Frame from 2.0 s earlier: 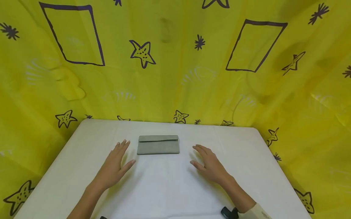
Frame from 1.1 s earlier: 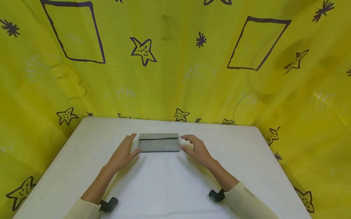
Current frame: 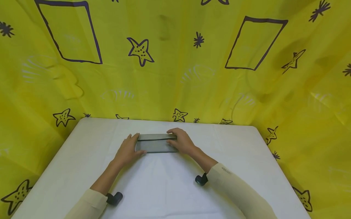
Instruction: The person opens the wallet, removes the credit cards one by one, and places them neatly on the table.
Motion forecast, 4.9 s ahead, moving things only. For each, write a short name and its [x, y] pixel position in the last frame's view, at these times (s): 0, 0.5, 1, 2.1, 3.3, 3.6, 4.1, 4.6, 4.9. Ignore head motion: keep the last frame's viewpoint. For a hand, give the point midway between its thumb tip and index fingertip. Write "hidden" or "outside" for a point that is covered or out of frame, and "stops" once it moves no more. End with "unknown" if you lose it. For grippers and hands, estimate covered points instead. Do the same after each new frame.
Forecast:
gray folding wallet: [157, 144] [157, 143] [157, 143] [158, 138] [158, 135] stops
left hand: [144, 143] [144, 143] [144, 143] [145, 137] [146, 133] [147, 133] unknown
right hand: [170, 138] [170, 140] [170, 139] [172, 133] [169, 129] [168, 129] [168, 126] stops

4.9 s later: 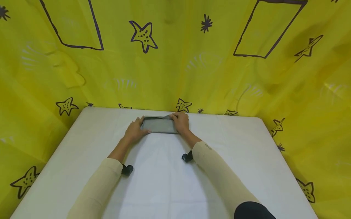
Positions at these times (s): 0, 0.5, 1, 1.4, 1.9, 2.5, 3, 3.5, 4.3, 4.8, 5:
gray folding wallet: [160, 125] [161, 123] [161, 123] [162, 123] [161, 124] [161, 125] [162, 126] [161, 132] stops
left hand: [149, 123] [148, 123] [149, 124] [148, 123] [147, 120] [143, 119] [148, 129] [148, 140] unknown
right hand: [172, 115] [173, 113] [172, 115] [172, 115] [178, 112] [181, 114] [181, 114] [178, 117] [177, 116] [175, 122] [176, 124]

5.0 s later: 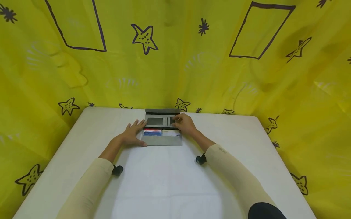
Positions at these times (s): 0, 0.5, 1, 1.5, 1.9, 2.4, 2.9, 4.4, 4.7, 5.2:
right hand: [175, 123] [175, 133] [176, 135] [175, 135] [176, 134] [176, 132] [175, 131] [173, 130] stops

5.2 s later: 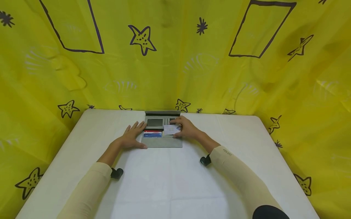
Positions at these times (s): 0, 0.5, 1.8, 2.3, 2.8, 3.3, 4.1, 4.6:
white credit card: [172, 130] [172, 130] [181, 121] [187, 118] stops
right hand: [174, 130] [175, 131] [183, 122] [190, 119] stops

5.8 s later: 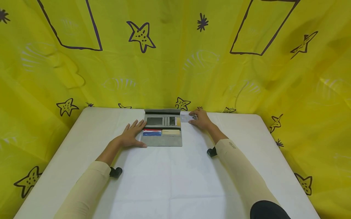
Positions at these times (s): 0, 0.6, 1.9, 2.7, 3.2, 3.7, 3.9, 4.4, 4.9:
right hand: [192, 118] [192, 116] [175, 133] [175, 132] [175, 132] [176, 130] [175, 130] [175, 128] [175, 126]

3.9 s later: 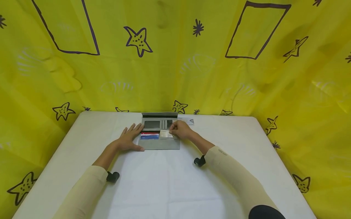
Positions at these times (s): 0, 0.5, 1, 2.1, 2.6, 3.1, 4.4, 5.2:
gold credit card: [167, 134] [167, 134] [168, 133] [169, 130] [170, 130] [177, 124] [199, 119] [201, 120]
right hand: [173, 132] [172, 131] [172, 129] [172, 130] [173, 130] [180, 124] [202, 118] [204, 119]

